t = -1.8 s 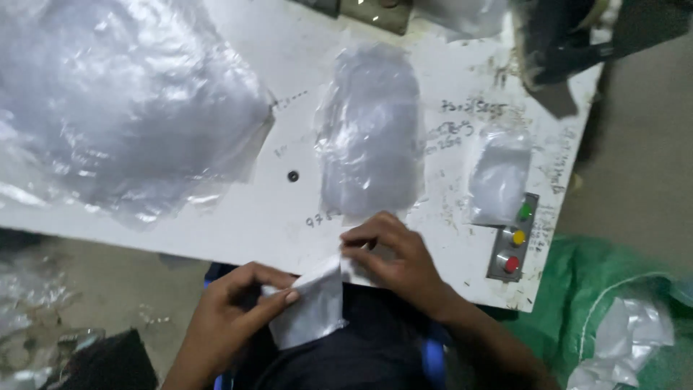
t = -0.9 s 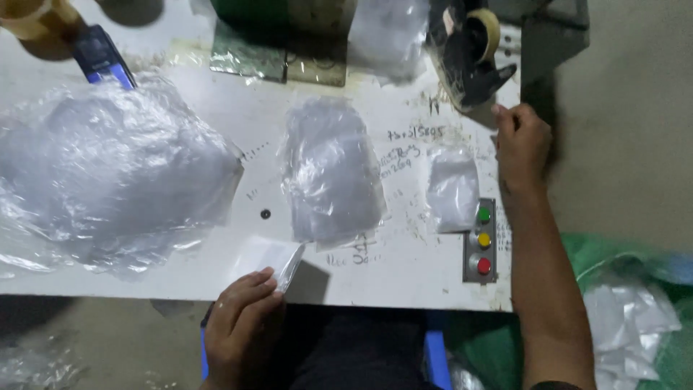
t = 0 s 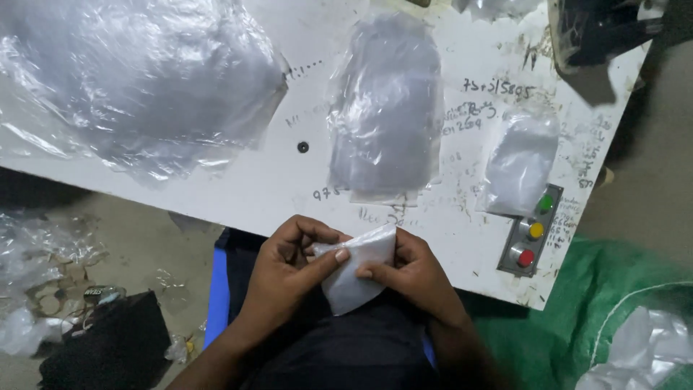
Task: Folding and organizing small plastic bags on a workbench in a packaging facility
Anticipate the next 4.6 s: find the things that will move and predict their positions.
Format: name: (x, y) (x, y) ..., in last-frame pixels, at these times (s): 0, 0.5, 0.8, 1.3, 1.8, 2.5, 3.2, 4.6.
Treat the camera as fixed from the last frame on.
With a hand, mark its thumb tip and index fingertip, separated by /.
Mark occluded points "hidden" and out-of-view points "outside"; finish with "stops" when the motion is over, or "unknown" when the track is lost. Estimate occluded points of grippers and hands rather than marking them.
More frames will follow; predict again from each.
small folded plastic bag packet: (357, 269) outside hidden hidden hidden hidden hidden hidden
stack of clear plastic bags: (387, 106) (387, 106) (387, 106) (412, 101) (345, 295) (408, 254) (434, 229) (427, 234)
single clear plastic bag: hidden hidden hidden hidden hidden hidden (252, 123) (248, 149)
left hand: (343, 255)/(336, 241) (357, 137)/(342, 127) (393, 73)/(309, 42) (378, 144)/(360, 131) (328, 298)/(310, 326) (351, 242)/(352, 232) (233, 118)/(226, 129) (261, 153)/(246, 154)
right hand: (361, 265)/(364, 245) (673, 352)/outside (455, 256)/(494, 239) (363, 240)/(424, 188) (406, 290)/(418, 253) (394, 263)/(398, 239) (406, 234)/(435, 215) (402, 241)/(431, 219)

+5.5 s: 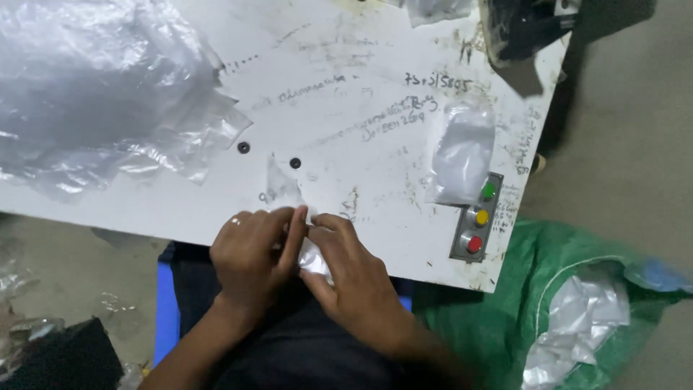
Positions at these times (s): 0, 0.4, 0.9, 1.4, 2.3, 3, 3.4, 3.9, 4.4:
stack of clear plastic bags: (313, 258) (316, 210) (344, 195) (329, 198) (322, 242) (361, 148) (357, 157) (376, 184) (433, 218)
single clear plastic bag: (285, 195) (296, 199) (332, 192) (329, 195) (322, 240) (361, 148) (357, 157) (376, 184) (433, 218)
left hand: (308, 220)/(301, 227) (343, 236)/(333, 232) (350, 230)/(354, 194) (320, 180)/(321, 165) (307, 209)/(302, 204) (355, 181)/(352, 186) (366, 190)/(363, 198) (363, 197)/(366, 191) (407, 172)/(401, 169)
right hand: (315, 271)/(304, 233) (329, 254)/(319, 230) (366, 213)/(371, 203) (314, 258)/(327, 217) (332, 213)/(334, 197) outside/(573, 21) (539, 79)/(533, 101) (378, 182)/(387, 180) (441, 212)/(449, 212)

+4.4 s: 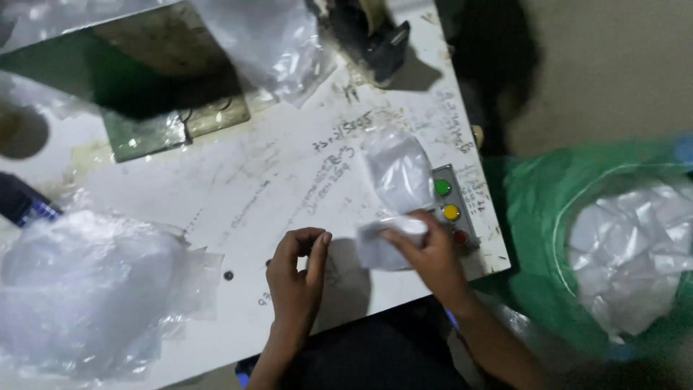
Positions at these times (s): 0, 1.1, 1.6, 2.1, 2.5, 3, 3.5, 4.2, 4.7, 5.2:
small plastic pouch of folded bags: (398, 170) (317, 258) (324, 280) (321, 280) (266, 238) (287, 229) (342, 245) hidden hidden hidden
loose bunch of clear plastic bags: (273, 49) (273, 49) (273, 49) (273, 49) (273, 49) (273, 49) (273, 49) (273, 49) (228, 24) (331, 138)
long stack of clear plastic bags: hidden hidden hidden hidden hidden hidden hidden hidden (63, 14) (5, 140)
left hand: (328, 235)/(325, 233) (298, 250)/(296, 248) (300, 264)/(296, 256) (294, 277)/(287, 280) (267, 261)/(257, 269) (306, 248)/(304, 255) (312, 236)/(300, 234) (52, 142)/(78, 138) outside/(13, 57) (78, 162)/(60, 160)
right hand: (390, 235)/(400, 229) (319, 272)/(308, 227) (319, 261)/(317, 251) (327, 235)/(323, 218) (372, 21)/(388, 37) (353, 170)/(366, 188) (330, 248)/(337, 232) (440, 150)/(455, 129) (227, 8)/(243, 7) (364, 141)/(397, 119)

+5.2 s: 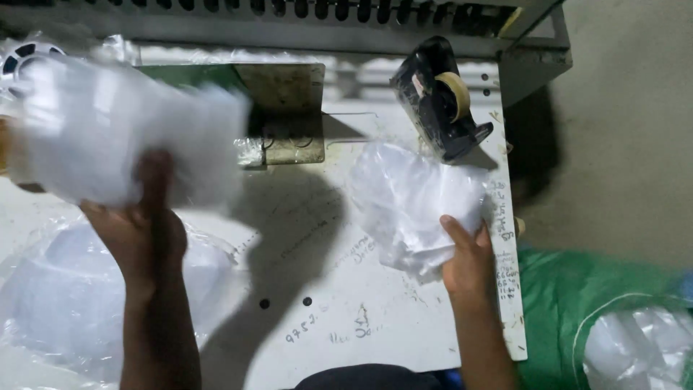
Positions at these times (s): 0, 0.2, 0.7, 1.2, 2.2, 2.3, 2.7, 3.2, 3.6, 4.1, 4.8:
loose bunch of clear plastic bags: (420, 208) (441, 238) (374, 374) (361, 362) (356, 359) (382, 326) (326, 357) (371, 341) (380, 341) (387, 331) (383, 360)
long stack of clear plastic bags: (130, 135) (326, 273) (319, 245) stops
single clear plastic bag: hidden hidden hidden hidden hidden hidden hidden hidden (211, 306) (206, 324) (338, 335)
left hand: (191, 172)/(168, 163) (307, 256)/(299, 222) (337, 361)/(343, 335) outside/(336, 360) (350, 362)/(336, 355) (343, 366)/(319, 325) (346, 347)/(348, 342) outside (215, 313)/(207, 321) (192, 329)/(196, 326) (302, 322)/(320, 336)
right hand: (437, 213)/(466, 199) (464, 233)/(482, 216) outside/(413, 387) outside/(399, 325) outside/(388, 370) (406, 347)/(420, 345) (358, 369)/(363, 313) (391, 336)/(406, 309) (396, 327)/(414, 291) (395, 319)/(412, 293) (366, 352)/(372, 327)

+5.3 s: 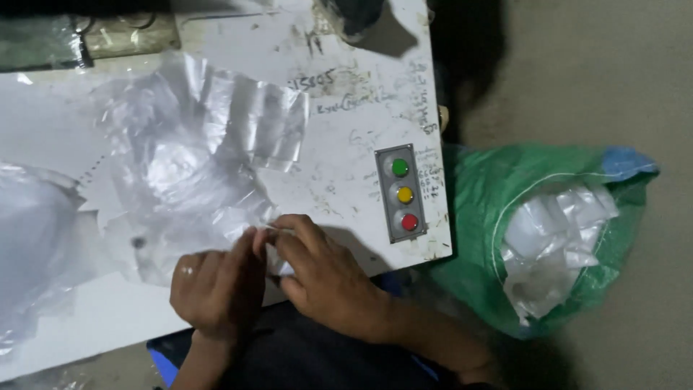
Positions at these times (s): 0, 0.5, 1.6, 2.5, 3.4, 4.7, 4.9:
loose bunch of clear plastic bags: (271, 247) (309, 238) (334, 255) (339, 250) (321, 183) (374, 150) (374, 150)
long stack of clear plastic bags: (189, 152) (189, 152) (189, 152) (189, 152) (189, 152) (182, 175) (200, 179)
single clear plastic bag: (233, 217) (295, 234) (334, 255) (339, 250) (321, 183) (374, 150) (374, 150)
left hand: (266, 241)/(258, 238) (349, 245)/(340, 236) (327, 227)/(325, 215) (312, 247)/(307, 248) (336, 209)/(326, 214) (130, 202)/(75, 193) (186, 188)/(135, 185)
right hand: (282, 278)/(266, 239) (352, 261)/(339, 265) (339, 246)/(349, 205) (366, 177)/(367, 162) (375, 152)/(379, 177) (189, 188)/(218, 139) (180, 201)/(219, 155)

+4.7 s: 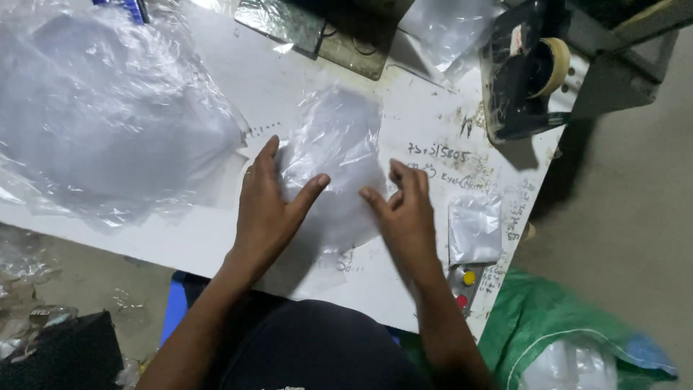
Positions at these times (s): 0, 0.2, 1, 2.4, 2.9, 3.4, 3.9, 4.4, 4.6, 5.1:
long stack of clear plastic bags: (334, 168) (337, 176) (339, 186) (357, 259) (385, 235) (341, 251) (310, 245) (330, 223) (342, 227) (376, 203)
single clear plastic bag: hidden hidden hidden hidden (220, 162) (257, 187) (312, 207) (335, 198) (345, 218) (380, 197)
left hand: (329, 180)/(274, 145) (349, 185)/(304, 158) (302, 236)/(276, 238) (337, 251)/(346, 235) (218, 168)/(214, 176) (284, 216)/(279, 209) (324, 227)/(324, 219) (351, 211)/(338, 215) (394, 271)/(398, 260) (373, 222)/(380, 203)
right hand: (360, 189)/(391, 162) (346, 194)/(378, 172) (409, 239)/(405, 231) (349, 273)/(351, 236) (373, 244)/(386, 215) (333, 263)/(341, 228) (331, 266)/(331, 235) (357, 250)/(353, 227) (354, 261)/(358, 236) (430, 205)/(420, 200)

